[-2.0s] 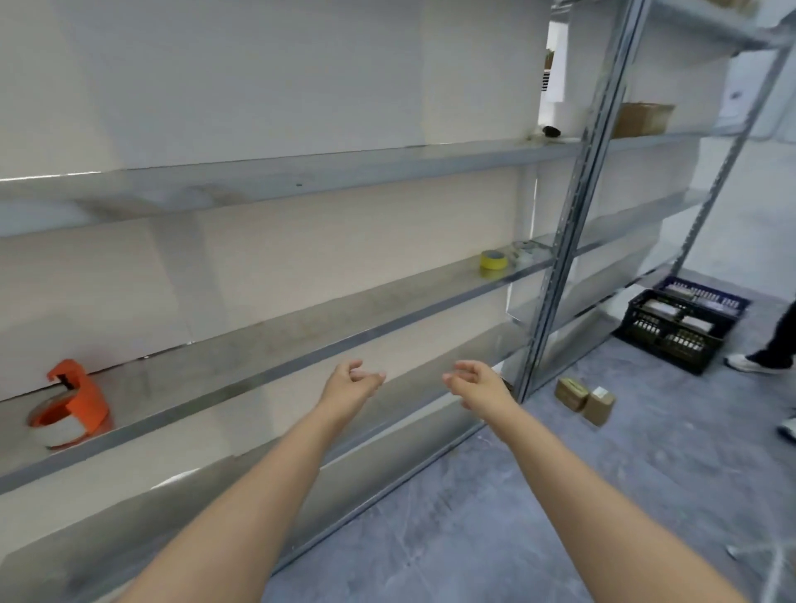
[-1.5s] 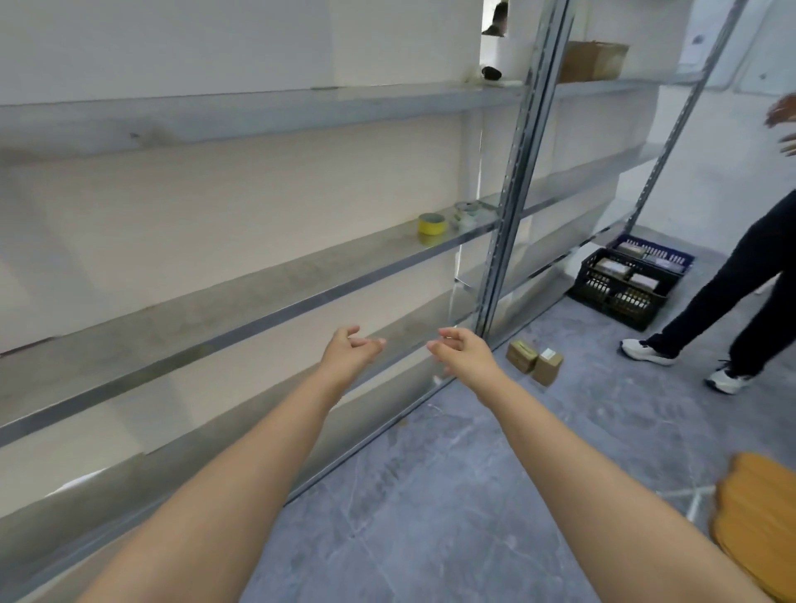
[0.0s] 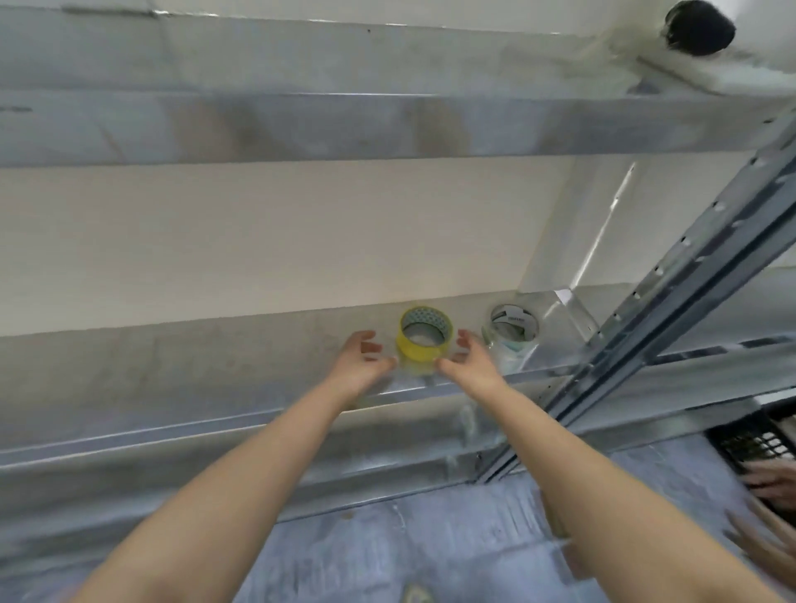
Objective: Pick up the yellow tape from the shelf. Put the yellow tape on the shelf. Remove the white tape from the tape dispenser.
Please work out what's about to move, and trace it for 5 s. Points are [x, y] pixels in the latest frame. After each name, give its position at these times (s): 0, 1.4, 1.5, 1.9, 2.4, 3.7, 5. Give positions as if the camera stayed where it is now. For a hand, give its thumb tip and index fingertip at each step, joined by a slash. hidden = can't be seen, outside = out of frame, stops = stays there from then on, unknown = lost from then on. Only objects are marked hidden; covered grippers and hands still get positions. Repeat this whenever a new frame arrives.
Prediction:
yellow tape roll: [424, 334] [218, 345] [177, 353] outside outside outside outside
left hand: [395, 359]/[372, 335] [238, 365]/[188, 340] [199, 374]/[146, 350] outside outside outside outside
right hand: [432, 361]/[458, 333] [225, 378]/[220, 333] [186, 388]/[187, 340] outside outside outside outside

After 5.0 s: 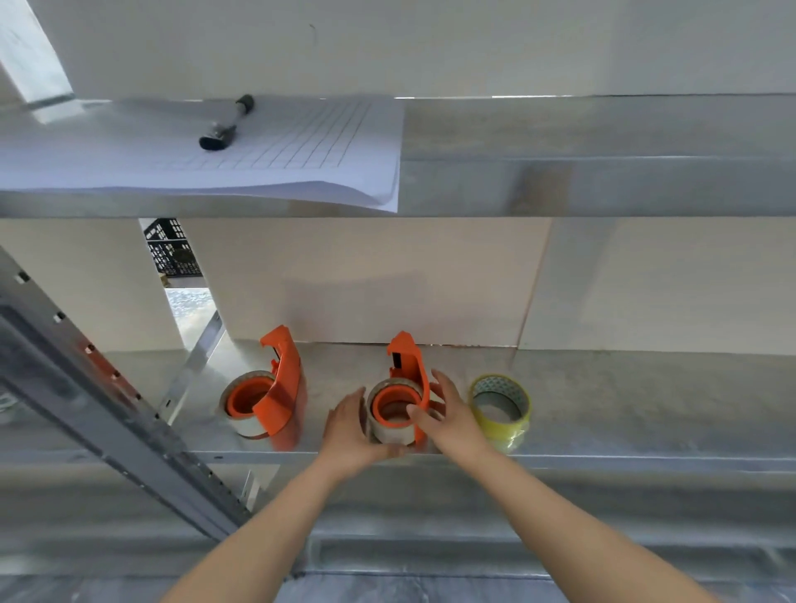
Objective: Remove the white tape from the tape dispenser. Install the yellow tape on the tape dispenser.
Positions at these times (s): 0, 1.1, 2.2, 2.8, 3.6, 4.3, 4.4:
yellow tape roll: [499, 408] [499, 408] [499, 408] [499, 408] [510, 392] [546, 313] [535, 307]
white tape roll: [393, 412] [369, 398] [575, 337] [641, 391] [693, 393] stops
orange tape dispenser: [404, 383] [393, 366] [460, 362] [467, 341] [457, 334] [442, 318] [448, 325]
left hand: [411, 447]/[376, 393] [340, 380]/[375, 375] [442, 360]/[461, 349] [441, 360]/[450, 352] [420, 356]/[436, 349] [414, 345]/[419, 337] [419, 347]/[427, 341]
right hand: [406, 408]/[426, 372] [403, 391]/[402, 362] [510, 360]/[511, 354] [580, 407]/[574, 404] [514, 409]/[504, 393] [549, 338]/[547, 323] [538, 335]/[537, 317]

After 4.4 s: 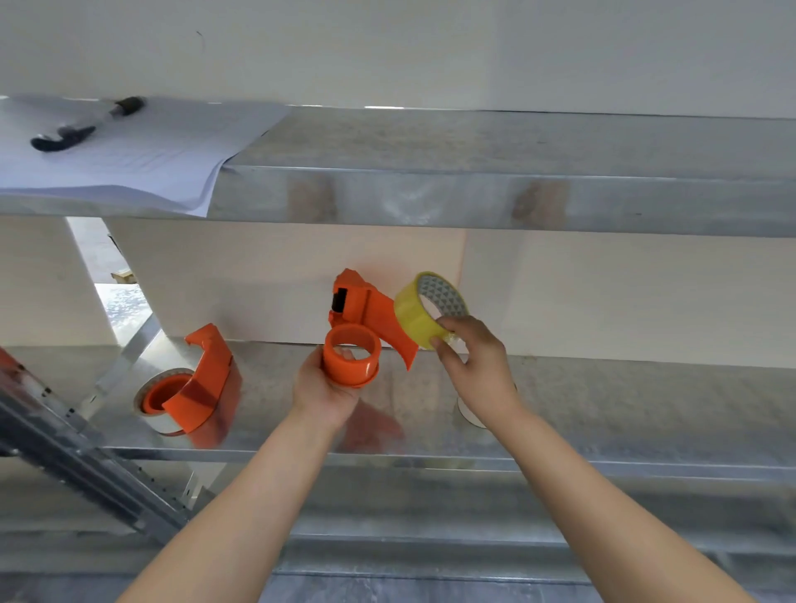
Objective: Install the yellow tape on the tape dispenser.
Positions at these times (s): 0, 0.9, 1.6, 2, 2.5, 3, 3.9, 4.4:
yellow tape roll: [430, 311] [383, 357] [378, 353] [378, 354] [368, 369] [384, 381] [384, 385] [383, 389]
orange tape dispenser: [363, 327] [405, 329] [397, 324] [395, 327] [380, 393] [393, 406] [394, 408] [393, 391]
left hand: [331, 348]/[334, 342] [361, 333]/[388, 327] [349, 325]/[380, 326] [356, 326]/[379, 325] [347, 331]/[393, 375] [413, 394]/[406, 366] [406, 416]/[393, 380] [420, 416]/[395, 378]
right hand: [435, 338]/[436, 321] [384, 386]/[395, 327] [408, 377]/[396, 370] [388, 385]/[395, 386] [375, 378]/[367, 388] [378, 365]/[372, 349] [394, 326]/[390, 335] [417, 301]/[410, 312]

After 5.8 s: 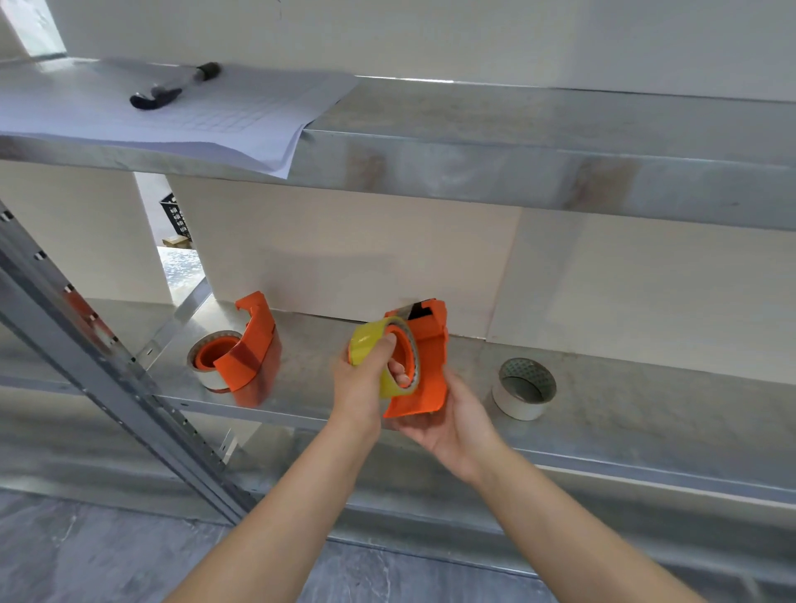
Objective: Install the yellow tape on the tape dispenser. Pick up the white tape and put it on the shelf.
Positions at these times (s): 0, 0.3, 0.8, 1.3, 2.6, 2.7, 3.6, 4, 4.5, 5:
yellow tape roll: [383, 357] [391, 368] [398, 380] [393, 384] stops
white tape roll: [524, 388] [524, 388] [524, 388] [524, 388] [597, 395] [635, 406] outside outside outside outside
left hand: [389, 336]/[388, 343] [396, 350]/[387, 353] [380, 361]/[377, 371] [376, 370]/[372, 383] [570, 420]/[559, 380] [604, 432]/[592, 387] outside outside outside outside
right hand: [434, 363]/[400, 367] [417, 371]/[398, 374] [428, 353]/[410, 356] [420, 358]/[415, 352] [561, 415]/[581, 393] [595, 426]/[621, 405] outside outside outside outside

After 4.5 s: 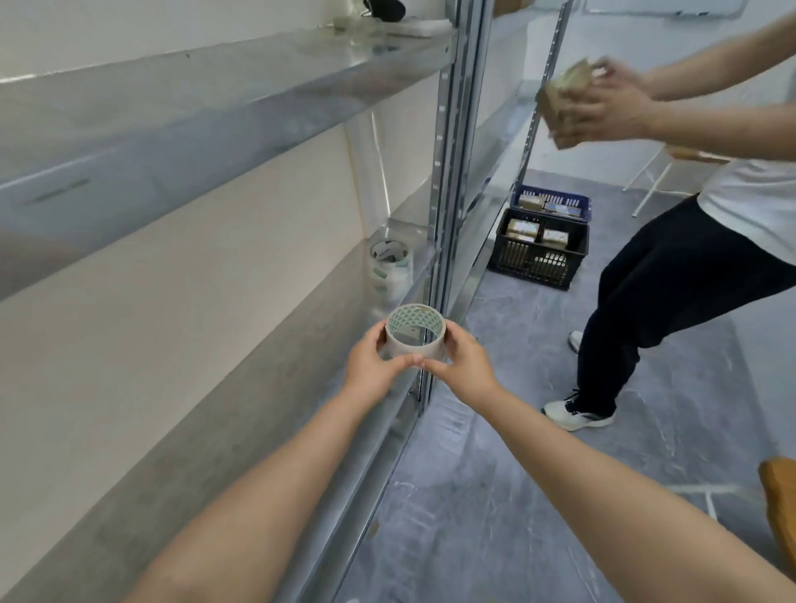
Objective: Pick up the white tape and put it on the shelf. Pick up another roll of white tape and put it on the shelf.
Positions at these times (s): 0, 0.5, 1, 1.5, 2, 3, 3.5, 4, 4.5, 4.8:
white tape roll: [415, 332] [372, 285] [347, 298] [347, 298] [347, 298] [347, 298] [347, 298] hidden hidden hidden
translucent white tape roll: [389, 261] [389, 261] [389, 261] [389, 261] [391, 260] [322, 295] [221, 553] outside hidden hidden
left hand: [423, 362]/[403, 323] [388, 302]/[354, 288] [371, 302]/[333, 298] [377, 280]/[332, 265] [404, 272]/[355, 251] [350, 311]/[295, 306] [288, 544]/[188, 592] outside unknown
right hand: [413, 363]/[425, 323] [378, 308]/[379, 277] [361, 314]/[354, 293] [369, 281]/[357, 248] [404, 271]/[389, 245] [358, 310]/[322, 279] [298, 559]/[220, 529] outside unknown

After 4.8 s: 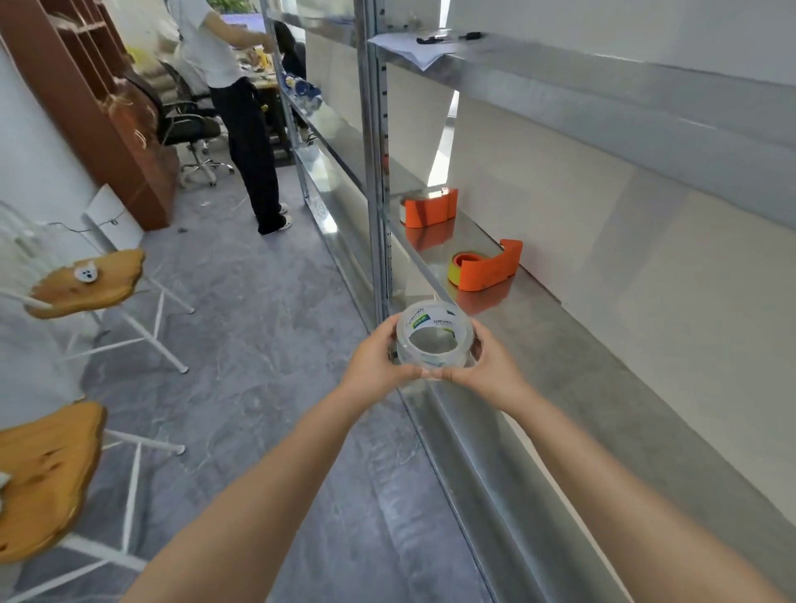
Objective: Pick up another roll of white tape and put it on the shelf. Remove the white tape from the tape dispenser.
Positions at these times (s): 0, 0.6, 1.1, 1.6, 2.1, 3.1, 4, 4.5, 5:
translucent white tape roll: [434, 336] [365, 246] [364, 219] [405, 206] [420, 216] [409, 200] stops
orange tape dispenser: [430, 209] [430, 209] [430, 209] [430, 209] [430, 209] [429, 207] [437, 172] [448, 182] [439, 178]
white tape roll: [408, 211] [408, 211] [408, 211] [408, 211] [408, 211] [413, 207] [412, 176] [421, 181] [452, 166]
left hand: [437, 377]/[423, 320] [367, 277]/[369, 240] [364, 247]/[374, 217] [401, 234]/[416, 206] [412, 240]/[433, 223] [408, 212]/[418, 204] [420, 169]/[420, 169] [421, 172]/[428, 175] [420, 175]/[426, 167]
right hand: [424, 375]/[441, 318] [356, 277]/[383, 246] [350, 242]/[383, 219] [389, 223]/[419, 211] [403, 229]/[439, 223] [406, 206]/[430, 200] [400, 182]/[410, 176] [410, 184]/[416, 182] [444, 175]/[451, 175]

